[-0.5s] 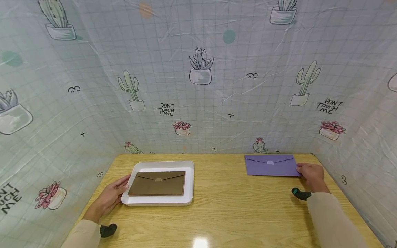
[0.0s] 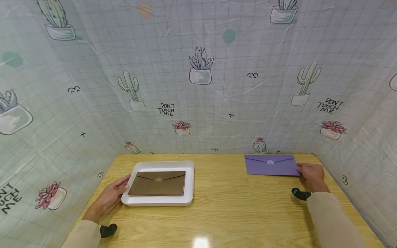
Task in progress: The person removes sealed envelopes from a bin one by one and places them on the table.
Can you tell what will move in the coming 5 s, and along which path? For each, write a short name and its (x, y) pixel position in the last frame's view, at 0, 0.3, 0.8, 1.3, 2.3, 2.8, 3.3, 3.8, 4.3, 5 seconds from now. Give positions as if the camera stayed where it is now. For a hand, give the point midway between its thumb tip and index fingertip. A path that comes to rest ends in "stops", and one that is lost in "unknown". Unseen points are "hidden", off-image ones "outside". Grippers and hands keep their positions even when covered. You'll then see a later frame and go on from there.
right hand: (298, 167) (299, 166) (299, 166) (300, 166) (304, 165) (298, 164) (295, 163) (289, 163) (283, 163) (280, 161)

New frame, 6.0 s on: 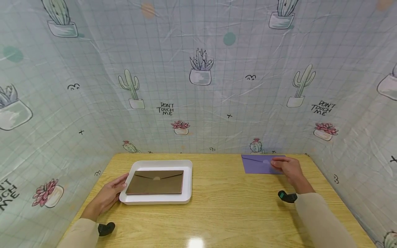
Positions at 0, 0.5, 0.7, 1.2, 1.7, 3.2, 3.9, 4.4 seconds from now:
right hand: (269, 160) (266, 161) (265, 161) (261, 161) (256, 162) (244, 162) (235, 163) (229, 164)

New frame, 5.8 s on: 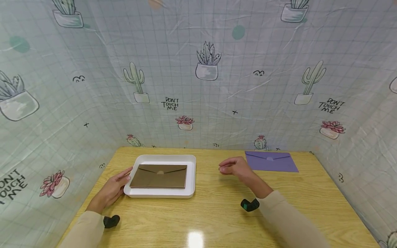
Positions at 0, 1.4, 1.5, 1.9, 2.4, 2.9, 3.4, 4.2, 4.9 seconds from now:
right hand: (219, 168) (200, 175) (198, 175) (191, 177) (184, 178) (181, 176) (182, 173) stops

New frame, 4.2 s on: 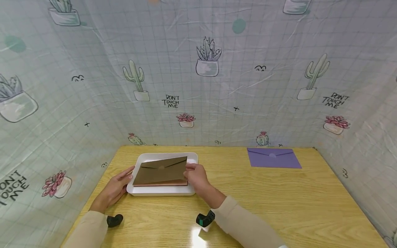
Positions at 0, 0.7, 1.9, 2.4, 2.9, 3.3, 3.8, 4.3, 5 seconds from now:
brown envelope: (161, 172) (161, 171) (161, 170) (161, 172) (163, 173) (165, 172) (169, 170) (174, 166) (181, 162)
right hand: (183, 170) (181, 171) (183, 167) (184, 169) (188, 168) (190, 167) (193, 164) (198, 161) (205, 159)

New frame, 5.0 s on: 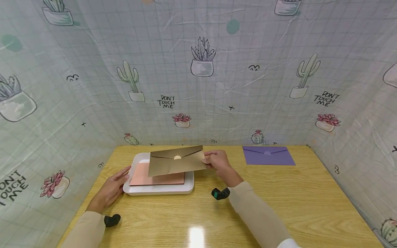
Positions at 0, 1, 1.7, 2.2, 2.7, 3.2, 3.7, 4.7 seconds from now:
brown envelope: (177, 161) (190, 157) (199, 156) (206, 157) (209, 156) (214, 154) (218, 153) (222, 153)
right hand: (201, 158) (214, 155) (223, 154) (229, 155) (233, 155) (237, 153) (240, 152) (245, 152)

